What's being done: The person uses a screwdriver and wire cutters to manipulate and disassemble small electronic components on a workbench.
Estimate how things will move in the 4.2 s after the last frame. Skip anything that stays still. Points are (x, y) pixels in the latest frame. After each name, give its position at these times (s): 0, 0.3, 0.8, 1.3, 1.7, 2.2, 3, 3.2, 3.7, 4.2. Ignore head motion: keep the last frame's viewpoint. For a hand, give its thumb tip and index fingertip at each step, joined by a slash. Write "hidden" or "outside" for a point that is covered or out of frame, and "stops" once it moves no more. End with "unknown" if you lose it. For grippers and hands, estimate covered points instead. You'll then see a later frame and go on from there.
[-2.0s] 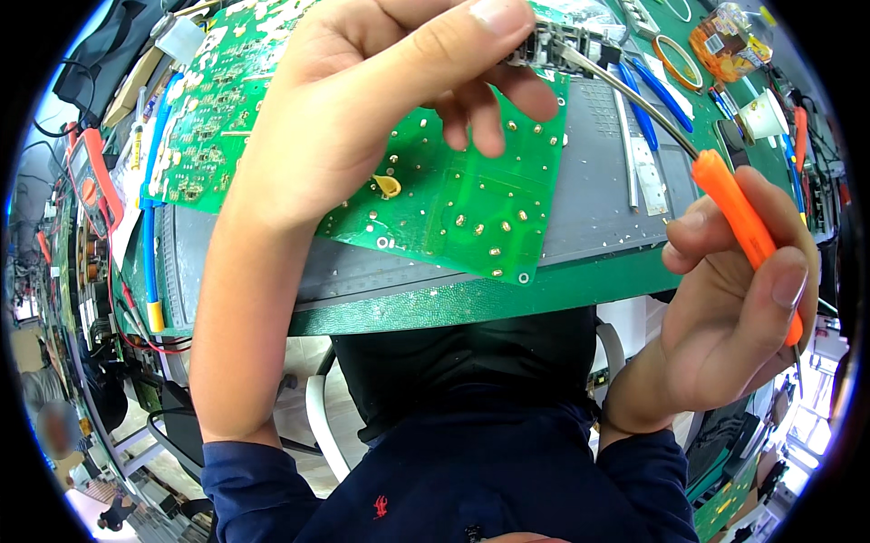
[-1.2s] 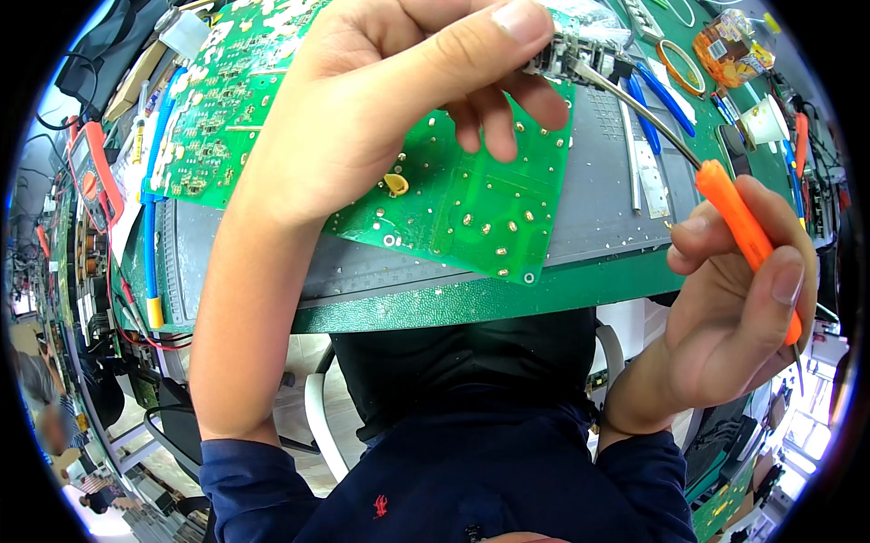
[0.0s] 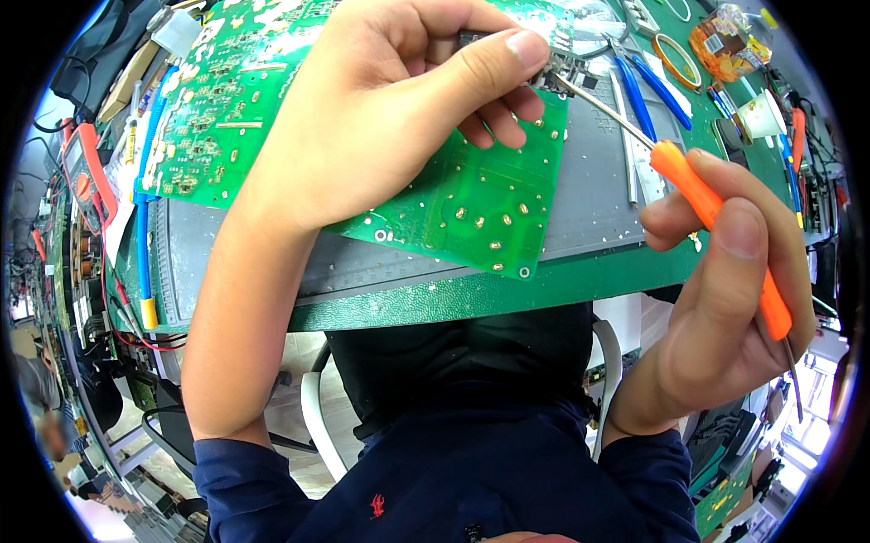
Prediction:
black multi-pin connector: (538, 58) (539, 49) (527, 39) (510, 36) (525, 4) (539, 16) (543, 36) (547, 49) (523, 41) (512, 34)
orange-handled screwdriver: (719, 221) (724, 214) (715, 211) (676, 217) (758, 241) (742, 222) (737, 207) (745, 203) (723, 189) (715, 198)
left hand: (527, 37)/(531, 62) (538, 31)/(535, 45) (525, 30)/(525, 26) (514, 27)/(509, 15) outside outside (502, 6)/(520, 14) (511, 17)/(523, 30) (522, 33)/(517, 30) (513, 30)/(513, 18)
right hand: (756, 213)/(716, 146) (751, 209)/(716, 141) (745, 191)/(709, 133) (703, 190)/(681, 135) (799, 289)/(761, 156) (788, 265)/(727, 139) (787, 218)/(721, 123) (786, 191)/(715, 113) (743, 151)/(690, 108) (729, 186)/(684, 122)

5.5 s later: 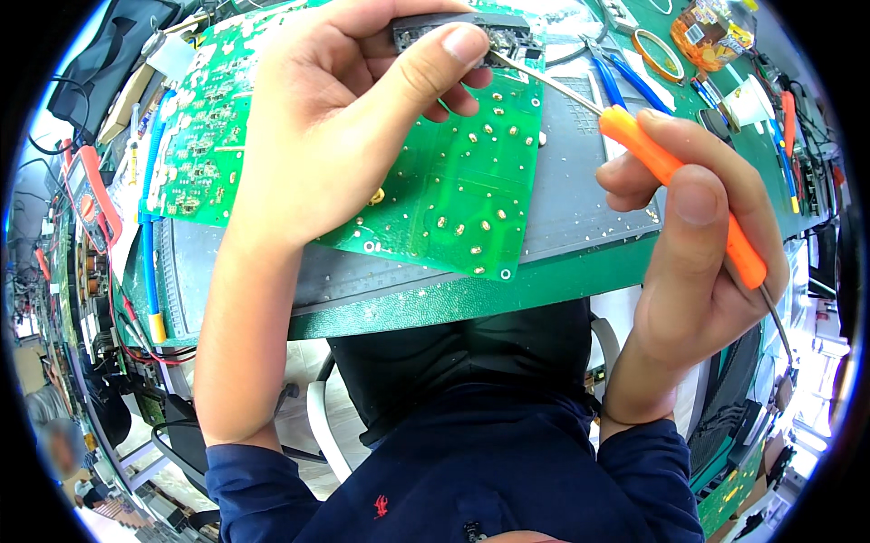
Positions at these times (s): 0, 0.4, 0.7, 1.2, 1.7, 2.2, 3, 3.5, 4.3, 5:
black multi-pin connector: (462, 37) (459, 38) (457, 34) (451, 33) (457, 17) (456, 12) (450, 21) (456, 17) (454, 17) (456, 7)
orange-handled screwdriver: (685, 185) (656, 196) (640, 212) (635, 215) (656, 200) (748, 201) (665, 106) (666, 101) (666, 107) (668, 97)
blue-handled wire cutters: (618, 77) (618, 77) (618, 77) (618, 77) (618, 77) (618, 77) (618, 77) (618, 77) (618, 77) (646, 83)
left hand: (453, 36)/(456, 14) (458, 41)/(460, 15) (450, 37)/(451, 10) (450, 37)/(445, 10) (402, 1)/(435, 0) outside outside/(451, 1) outside (442, 3)/(466, 7) outside/(448, 4)
right hand: (702, 180)/(647, 109) (644, 184)/(623, 119) (631, 196)/(613, 124) (624, 194)/(612, 119) (675, 216)/(634, 103) (767, 208)/(748, 143) (684, 131)/(661, 80) (645, 103)/(657, 78) (672, 129)/(664, 98) (658, 108)/(665, 77)

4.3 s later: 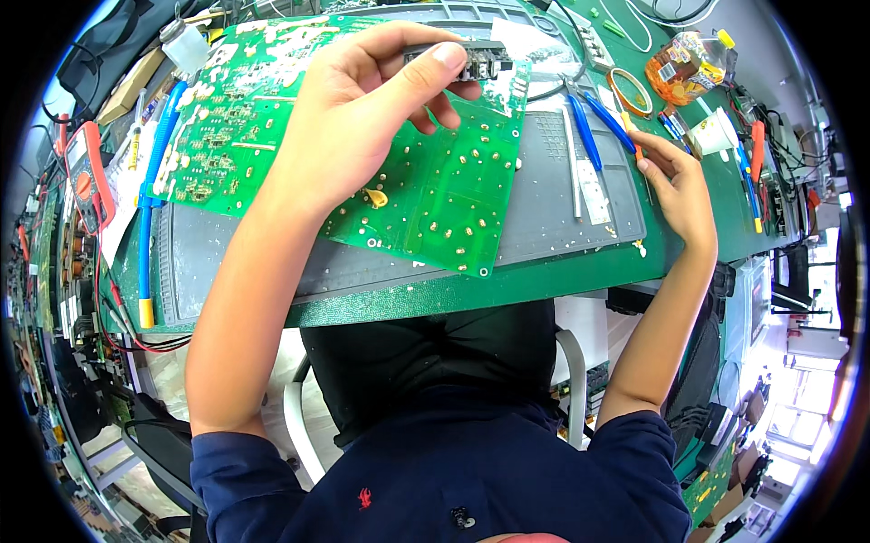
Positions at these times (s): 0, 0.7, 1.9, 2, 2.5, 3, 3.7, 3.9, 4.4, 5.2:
black multi-pin connector: (465, 61) (466, 51) hidden hidden (469, 95) (477, 102) (472, 103) (475, 98) (496, 128) (499, 139)
blue-handled wire cutters: (591, 114) (613, 119) (664, 119) (647, 120) (598, 122) (587, 124) stops
left hand: (459, 51)/(474, 52) (443, 36)/(458, 46) outside/(382, 1) outside (467, 133)/(466, 59) (452, 140)/(466, 65) (440, 118)/(471, 71) (459, 120)/(486, 71) (454, 140)/(480, 92) (458, 155)/(488, 108)
right hand: (636, 158)/(632, 131) (624, 140)/(634, 112) (686, 137)/(676, 110) (672, 149)/(657, 120) (623, 154)/(620, 131) (604, 172)/(615, 127) (598, 174)/(609, 125) (597, 175)/(606, 126) (548, 170)/(570, 108) (529, 152)/(541, 123)

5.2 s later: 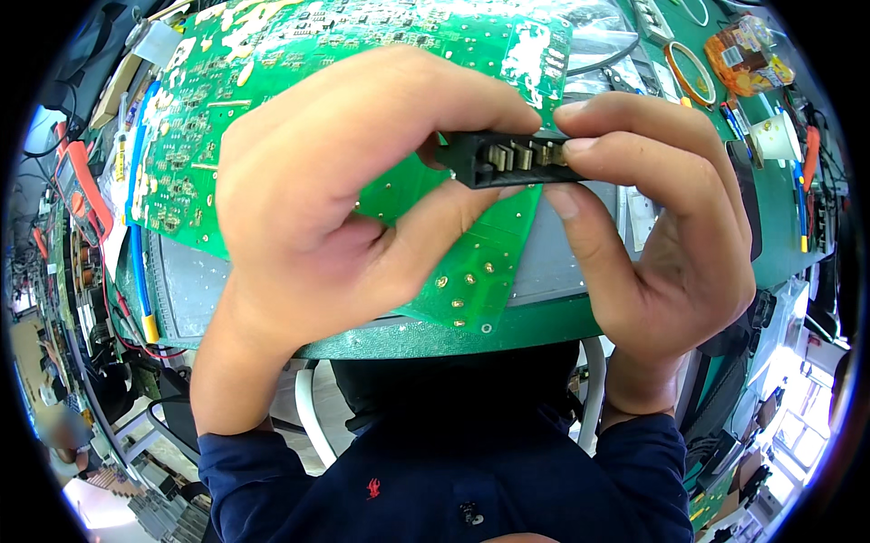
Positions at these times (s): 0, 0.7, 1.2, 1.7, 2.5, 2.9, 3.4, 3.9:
black multi-pin connector: (517, 159) (522, 173) (536, 156) (546, 157) (543, 158) (555, 139) (561, 147) (555, 164)
left hand: (456, 175)/(499, 109) (478, 192)/(508, 125) (506, 217)/(493, 82) (488, 209)/(502, 91) (490, 197)/(488, 87) (491, 180)/(475, 71) (498, 185)/(497, 68) (481, 204)/(485, 68)
right hand: (562, 175)/(586, 145) (561, 201)/(578, 163) (551, 225)/(585, 123) (550, 242)/(578, 118) (566, 239)/(588, 124) (599, 219)/(587, 101) (598, 240)/(586, 107) (561, 235)/(613, 118)

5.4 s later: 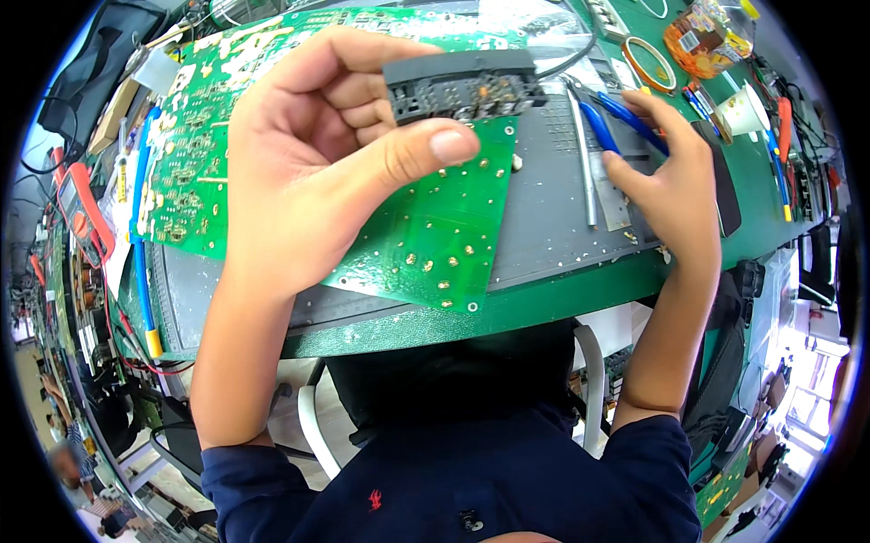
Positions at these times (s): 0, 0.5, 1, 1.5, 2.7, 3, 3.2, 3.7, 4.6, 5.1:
black multi-pin connector: (464, 86) (461, 81) (449, 82) (440, 75) (429, 70) (416, 65) (405, 82) (405, 76) (390, 84) (391, 82)
blue-handled wire cutters: (606, 118) (640, 220) (593, 185) (585, 175) (553, 179) (538, 163) (529, 170) (529, 152) (518, 134) (527, 132)
left hand: (457, 141)/(434, 60) (454, 162)/(399, 51) (449, 154)/(389, 56) (453, 148)/(388, 40) (433, 135)/(371, 44) (428, 126)/(377, 34) (447, 128)/(409, 14) (433, 136)/(442, 8) (433, 125)/(440, 17) (431, 140)/(435, 30)
right hand: (620, 147)/(630, 94) (675, 333)/(711, 197) (604, 316)/(658, 211) (588, 308)/(652, 211) (526, 285)/(615, 184) (518, 270)/(609, 160) (518, 272)/(601, 161) (513, 269)/(580, 132) (546, 179)/(531, 91) (510, 165)/(501, 65)

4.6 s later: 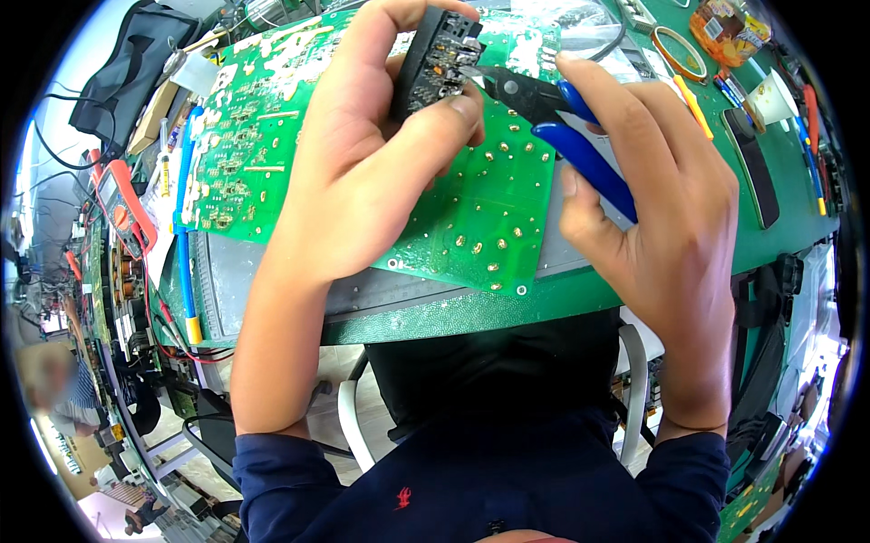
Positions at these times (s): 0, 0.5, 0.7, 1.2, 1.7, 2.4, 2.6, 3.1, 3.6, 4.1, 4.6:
black multi-pin connector: (438, 65) (439, 65) (445, 66) (456, 69) (439, 92) (446, 103) (444, 110) (461, 113) (472, 131) (479, 145) (475, 134)
blue-handled wire cutters: (561, 115) (570, 109) (575, 112) (579, 116) (569, 131) (557, 147) (559, 156) (567, 158) (574, 173) (576, 190) (580, 189)
left hand: (482, 101)/(479, 5) (480, 118)/(475, 17) (473, 122)/(472, 26) (470, 132)/(473, 36) (458, 127)/(461, 34) (452, 132)/(458, 60) (484, 156)/(499, 72) (471, 145)/(467, 73) (475, 163)/(486, 96) (476, 183)/(506, 126) (488, 183)/(517, 125)
right hand: (591, 161)/(570, 72) (556, 144)/(540, 44) (556, 141)/(545, 42) (563, 150)/(563, 59) (554, 157)/(580, 86) (536, 165)/(574, 120) (545, 176)/(582, 135) (550, 179)/(591, 135) (556, 191)/(593, 162) (557, 205)/(600, 182) (546, 197)/(611, 186)

